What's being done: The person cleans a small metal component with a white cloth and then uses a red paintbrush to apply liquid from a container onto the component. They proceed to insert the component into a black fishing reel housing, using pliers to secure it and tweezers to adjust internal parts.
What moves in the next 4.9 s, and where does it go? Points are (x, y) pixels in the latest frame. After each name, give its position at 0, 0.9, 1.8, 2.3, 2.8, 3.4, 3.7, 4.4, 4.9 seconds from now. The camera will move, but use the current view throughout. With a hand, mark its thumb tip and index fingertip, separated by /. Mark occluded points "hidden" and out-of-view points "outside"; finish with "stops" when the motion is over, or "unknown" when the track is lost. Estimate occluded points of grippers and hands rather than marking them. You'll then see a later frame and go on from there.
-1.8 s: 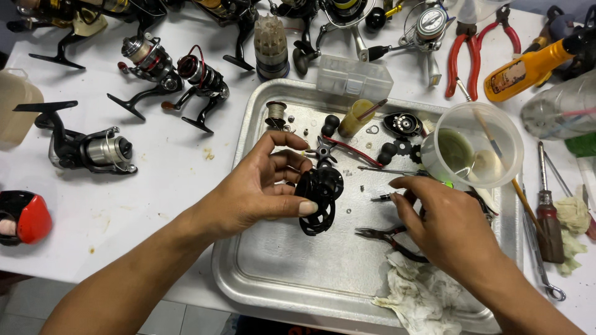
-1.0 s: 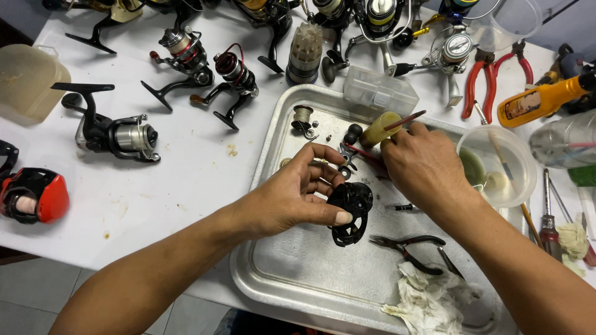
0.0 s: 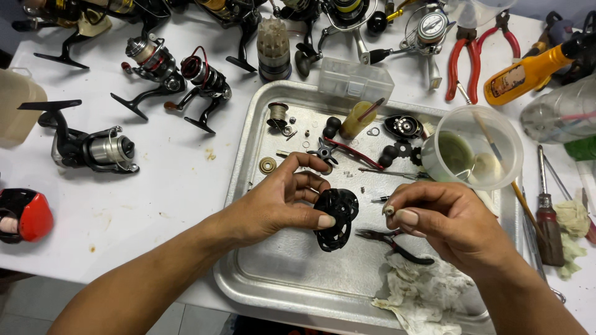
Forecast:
black fishing reel housing: (335, 219) (337, 225) (338, 226) (339, 226) (338, 232) (335, 234) (332, 235) (326, 229) (328, 234)
small round metal component: (389, 210) (378, 210) (372, 209) (370, 209) (366, 213) (362, 225) (352, 227) hidden hidden
left hand: (325, 224)/(325, 172) (328, 230)/(328, 180) (328, 231)/(328, 180) (329, 228)/(329, 182) (329, 230)/(331, 186) (329, 232)/(333, 188) (328, 234)/(332, 190) (323, 230)/(327, 181) (327, 235)/(329, 189)
right hand: (404, 218)/(393, 206) (388, 214)/(381, 209) (388, 210)/(375, 209) (382, 215)/(373, 211) (378, 219)/(369, 215) (377, 231)/(367, 222) (369, 231)/(360, 227) (370, 223)/(367, 224) (361, 230)/(359, 228)

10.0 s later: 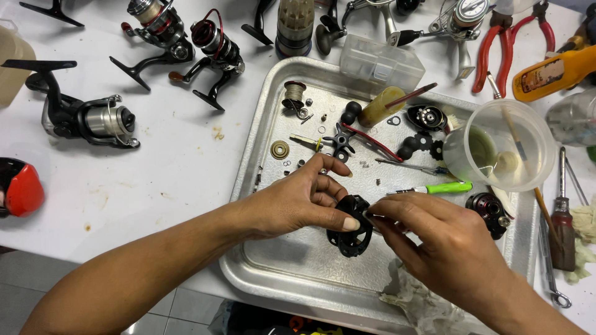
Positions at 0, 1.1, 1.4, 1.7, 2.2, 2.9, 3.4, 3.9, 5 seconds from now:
small round metal component: (369, 214) (367, 217) (367, 218) (369, 220) (374, 225) (380, 231) hidden hidden (368, 220)
left hand: (351, 225)/(349, 177) (352, 227)/(349, 178) (351, 227)/(350, 178) (352, 228)/(349, 179) (350, 228)/(349, 179) (351, 238)/(355, 178) (353, 244)/(358, 177) (354, 246)/(358, 175) (353, 234)/(350, 171)
right hand: (374, 223)/(374, 210) (377, 229)/(373, 215) (369, 234)/(372, 215) (370, 231)/(372, 215) (375, 228)/(371, 219) (386, 236)/(384, 228) (384, 247)/(381, 233) (383, 247)/(381, 232) (380, 226)/(375, 215)

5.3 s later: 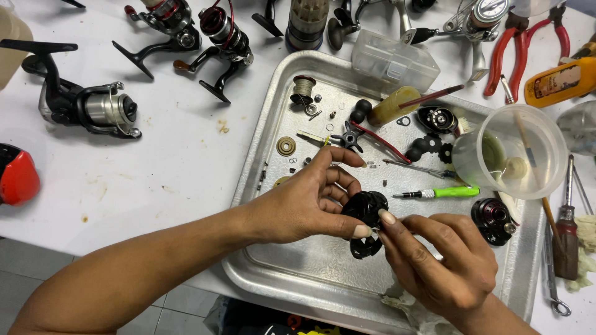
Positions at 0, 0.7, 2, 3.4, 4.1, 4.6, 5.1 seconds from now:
black fishing reel housing: (365, 222) (367, 221) (369, 220) (367, 223) (367, 222) (368, 217) (381, 241)
small round metal component: (377, 226) hidden (384, 214) (384, 231) (383, 226) (381, 230) hidden
left hand: (362, 233)/(361, 170) (361, 228)/(360, 166) (364, 229)/(360, 163) (364, 242)/(370, 172) (366, 239)/(368, 169) (366, 239)/(372, 170) (364, 265)/(375, 224)
right hand: (383, 229)/(388, 215) (397, 233)/(397, 206) (384, 222)/(394, 191) (388, 235)/(383, 196) (392, 232)/(389, 200) (390, 237)/(391, 210) (385, 269)/(428, 253)

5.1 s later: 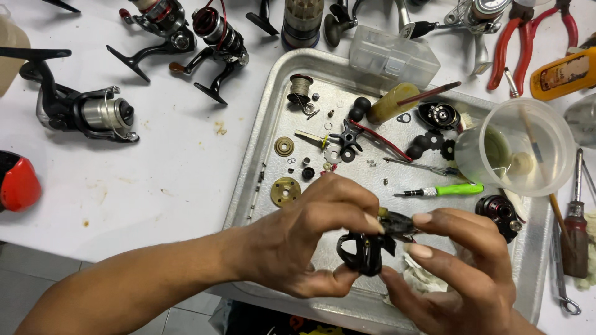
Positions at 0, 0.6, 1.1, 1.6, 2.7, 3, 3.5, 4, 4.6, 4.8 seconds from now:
black fishing reel housing: (374, 240) (380, 237) (374, 228) (370, 225) stops
small round metal component: hidden hidden (375, 250) (376, 231) (391, 212) (392, 211) (394, 207) (397, 206) (393, 211) (392, 212)
left hand: (358, 264)/(366, 223) (361, 278)/(388, 278) (366, 250)/(368, 173) (368, 235)/(364, 170) (375, 228)/(356, 161) (368, 220)/(353, 161) stops
right hand: (380, 268)/(422, 252) (383, 301)/(403, 259) (384, 254)/(386, 204) (382, 239)/(378, 200) (392, 224)/(400, 214) (403, 214)/(404, 207) (405, 211)/(399, 205) (409, 211)/(402, 205) (403, 223)/(400, 207) (402, 219)/(398, 209)

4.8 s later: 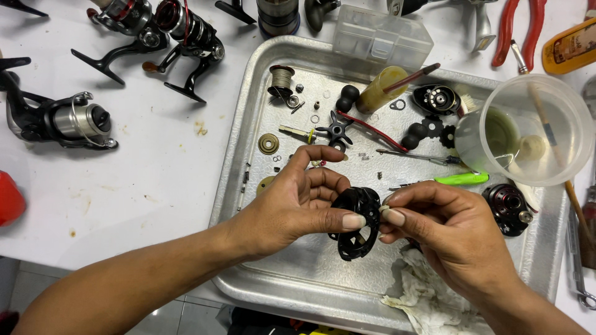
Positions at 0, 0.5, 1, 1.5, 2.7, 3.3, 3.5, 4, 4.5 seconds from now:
black fishing reel housing: (357, 222) (359, 214) (374, 227) (360, 207) (353, 215) stops
small round metal component: (384, 209) (398, 209) (410, 231) (399, 228) (381, 214) (373, 212) (372, 210) (373, 210) (402, 204)
left hand: (350, 222)/(342, 160) (353, 243)/(345, 162) (367, 265)/(365, 256) (354, 242)/(333, 149) (355, 225)/(332, 148) (355, 222)/(331, 150) (353, 219)/(332, 149) (354, 223)/(334, 150) (355, 224)/(335, 147)
right hand: (394, 217)/(391, 205) (404, 218)/(405, 213) (419, 239)/(418, 227) (410, 232)/(408, 223) (389, 219)/(397, 217) (383, 232)/(384, 219) (384, 229)/(381, 218) (379, 219)/(384, 210) (399, 209)/(406, 204)

